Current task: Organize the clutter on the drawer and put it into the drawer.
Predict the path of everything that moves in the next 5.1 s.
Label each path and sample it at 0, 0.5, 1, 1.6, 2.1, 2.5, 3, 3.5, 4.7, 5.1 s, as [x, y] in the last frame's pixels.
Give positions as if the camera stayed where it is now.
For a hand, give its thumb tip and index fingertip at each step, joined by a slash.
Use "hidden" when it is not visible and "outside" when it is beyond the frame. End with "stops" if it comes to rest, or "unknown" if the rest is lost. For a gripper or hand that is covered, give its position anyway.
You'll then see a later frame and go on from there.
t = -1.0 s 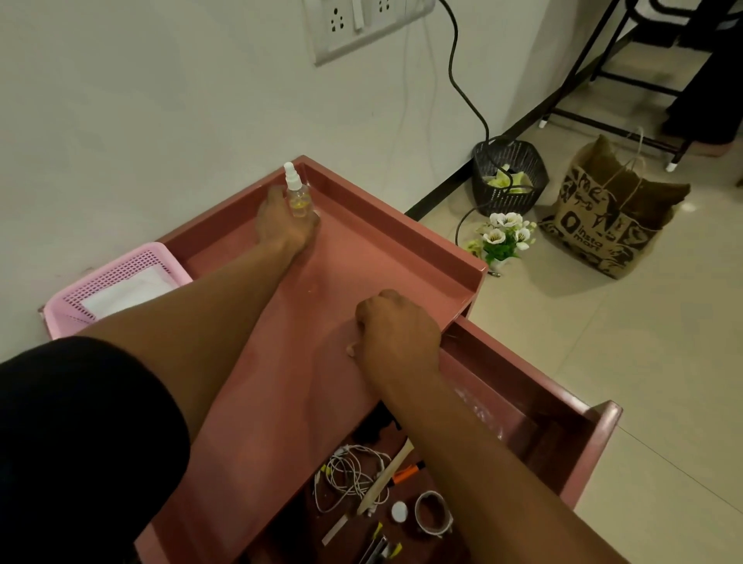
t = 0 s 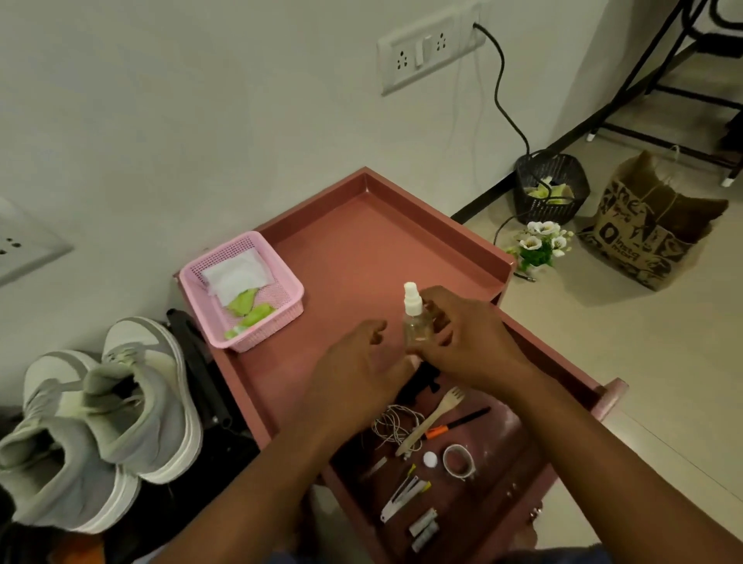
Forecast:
small clear spray bottle with white cap: [416, 320] [486, 364] [488, 385] stops
black plastic clamp holder: [419, 381] [419, 381] [419, 381] [421, 381] [445, 365] [451, 363] stops
left hand: [418, 354]/[392, 318] [389, 401]/[370, 353] [389, 399]/[369, 351] [388, 397]/[369, 351] [387, 396]/[369, 352] [387, 397]/[369, 353] [381, 400]/[367, 354] [371, 394]/[356, 352] [365, 407]/[366, 365] [363, 408]/[356, 360]
right hand: [410, 340]/[411, 303] [486, 373]/[487, 366] [486, 382]/[490, 382] [427, 364]/[437, 365] [459, 343]/[462, 352] [468, 344]/[469, 345] [402, 285]/[397, 289] [286, 284]/[296, 291] [290, 298]/[296, 300] [320, 295]/[319, 292]

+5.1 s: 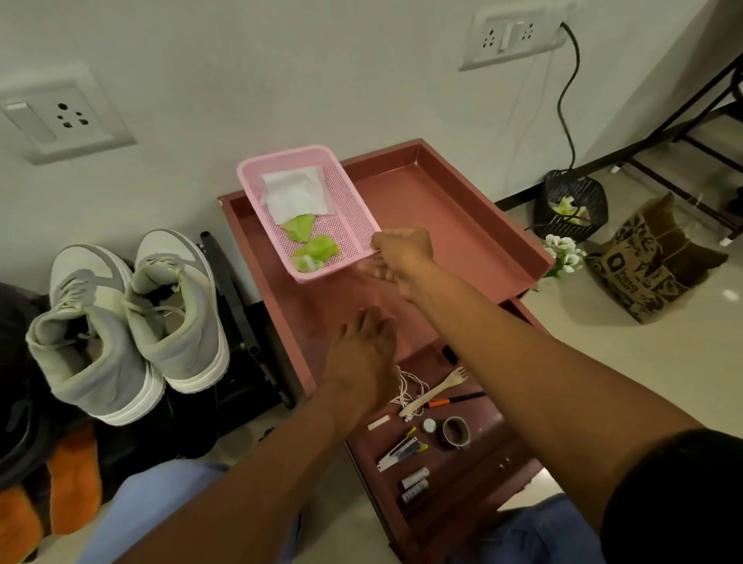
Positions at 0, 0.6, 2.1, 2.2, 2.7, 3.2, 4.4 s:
pink plastic basket with tissue and green pieces: [309, 212] [536, 409] [425, 391] [434, 391] [424, 433] [424, 433] hidden
reddish-brown drawer: [464, 440] [464, 440] [464, 440] [464, 440] [464, 440] [465, 416] [428, 356]
left hand: [394, 361]/[392, 317] [362, 394]/[365, 377] [434, 440]/[403, 357] [440, 454]/[416, 374] outside [520, 548]/[533, 550] [406, 371]/[407, 375]
right hand: [374, 247]/[372, 245] [630, 396]/[610, 391] [446, 390]/[444, 393] [453, 392]/[454, 392] [554, 466]/[562, 467] [527, 441]/[516, 431] [458, 346]/[450, 337]

